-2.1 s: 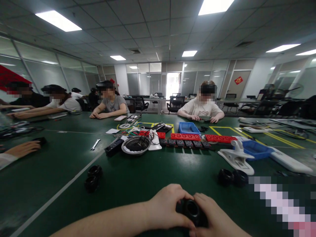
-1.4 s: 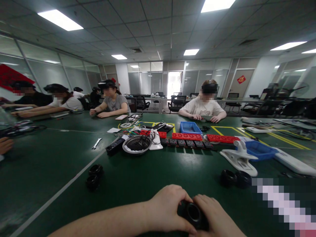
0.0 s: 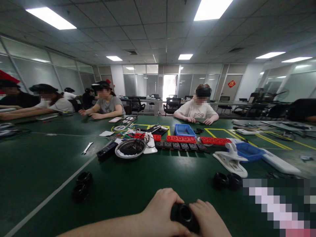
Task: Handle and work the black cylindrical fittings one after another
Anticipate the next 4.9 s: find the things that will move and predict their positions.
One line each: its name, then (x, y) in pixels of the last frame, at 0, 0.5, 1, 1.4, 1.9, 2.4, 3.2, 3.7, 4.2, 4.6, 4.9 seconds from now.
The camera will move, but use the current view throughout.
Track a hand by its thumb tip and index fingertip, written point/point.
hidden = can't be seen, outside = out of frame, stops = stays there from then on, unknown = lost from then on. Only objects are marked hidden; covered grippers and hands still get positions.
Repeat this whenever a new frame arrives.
black cylindrical pipe fitting: (184, 215) (185, 215) (185, 218) (183, 212) (185, 223) (179, 224) (179, 220) (180, 230) (178, 225) (179, 223) (179, 221)
black threaded ring nut: (194, 223) (198, 218) (199, 221) (195, 219) (199, 224) (191, 231) (190, 226) (194, 230) (192, 232) (191, 228) (191, 229)
left hand: outside/(181, 207) outside/(181, 208) outside/(187, 212) outside/(182, 207) outside/(185, 216) outside/(179, 217) outside/(180, 214) outside/(187, 226) outside/(185, 217) outside/(184, 217) outside/(183, 214)
right hand: (183, 236)/(188, 221) (187, 236)/(189, 220) outside/(188, 225) (182, 235)/(190, 221) outside/(186, 226) outside/(179, 221) outside/(183, 223) outside/(182, 232) outside/(177, 226) outside/(183, 227) outside/(175, 218)

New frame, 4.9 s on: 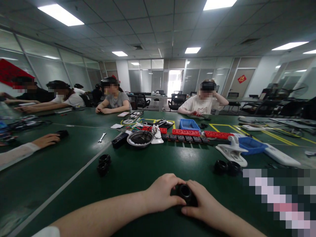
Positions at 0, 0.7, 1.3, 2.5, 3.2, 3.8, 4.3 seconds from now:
right hand: (183, 211)/(180, 191) (179, 210)/(183, 193) (182, 212)/(189, 200) (190, 209)/(184, 198) (189, 213)/(184, 198) (186, 214)/(183, 194) (183, 210)/(189, 196)

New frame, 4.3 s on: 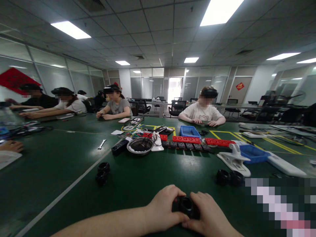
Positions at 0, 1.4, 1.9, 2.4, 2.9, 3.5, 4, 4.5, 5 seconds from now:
left hand: (187, 224)/(185, 201) (187, 224)/(185, 202) (188, 228)/(190, 205) (192, 235)/(187, 193) (189, 221)/(187, 199) (186, 220)/(189, 198) (187, 220)/(189, 200) stops
right hand: (184, 226)/(190, 210) (182, 232)/(189, 210) (195, 229)/(191, 214) (189, 235)/(185, 204) (188, 222)/(192, 212) (193, 221)/(186, 207) (189, 229)/(183, 203) (184, 227)/(191, 209) (190, 229)/(185, 209)

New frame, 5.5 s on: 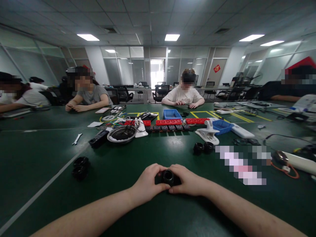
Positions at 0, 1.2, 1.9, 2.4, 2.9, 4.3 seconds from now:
right hand: (170, 194)/(165, 177) (166, 192)/(173, 179) (166, 187)/(173, 179) (174, 188)/(169, 179) (166, 187)/(169, 174) (166, 194)/(171, 177)

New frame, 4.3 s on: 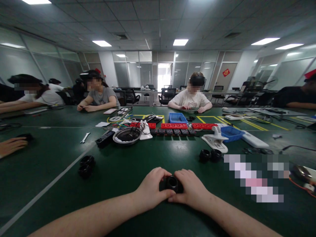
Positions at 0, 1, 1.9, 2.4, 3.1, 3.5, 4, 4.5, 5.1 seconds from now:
black cylindrical pipe fitting: (171, 183) (169, 185) (160, 177) (172, 201) (212, 168) (208, 169) stops
black threaded ring nut: (179, 187) (180, 182) (180, 172) (180, 172) (180, 172) (180, 172) (183, 177) (227, 210) (230, 159)
left hand: (172, 193)/(171, 179) (173, 201)/(170, 178) (167, 188)/(159, 178) (174, 216)/(163, 204) (173, 206)/(165, 200) (172, 199)/(165, 199) (168, 189)/(168, 180) (169, 191)/(170, 181) (169, 191)/(170, 181)
right hand: (169, 202)/(174, 184) (170, 191)/(169, 165) (189, 157)/(194, 171) (171, 213)/(173, 199) (205, 171)/(209, 162) (203, 174)/(205, 188) (181, 181)/(178, 175) (233, 222)/(213, 196) (222, 158)/(223, 155)

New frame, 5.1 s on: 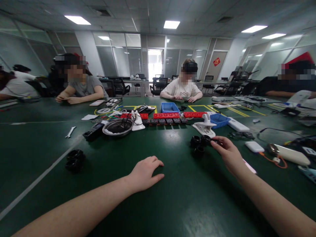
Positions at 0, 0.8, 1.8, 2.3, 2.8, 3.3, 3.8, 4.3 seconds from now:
black threaded ring nut: (218, 143) (205, 140) stops
black cylindrical pipe fitting: (76, 157) (76, 157) (76, 157) (76, 157) (76, 157) (76, 157) (109, 163) (151, 171)
left hand: (163, 175)/(164, 167) (163, 176)/(164, 167) (163, 176)/(164, 166) (163, 176)/(163, 167) (155, 168)/(158, 148) (82, 141)/(73, 139) (111, 149)/(107, 145) (158, 183)/(159, 158)
right hand: (211, 142)/(211, 139) (215, 141)/(215, 154) (183, 140)/(182, 139) (166, 150)/(171, 164) (158, 158)/(159, 146) (159, 156)/(155, 159) (156, 161)/(153, 158) (167, 149)/(161, 153)

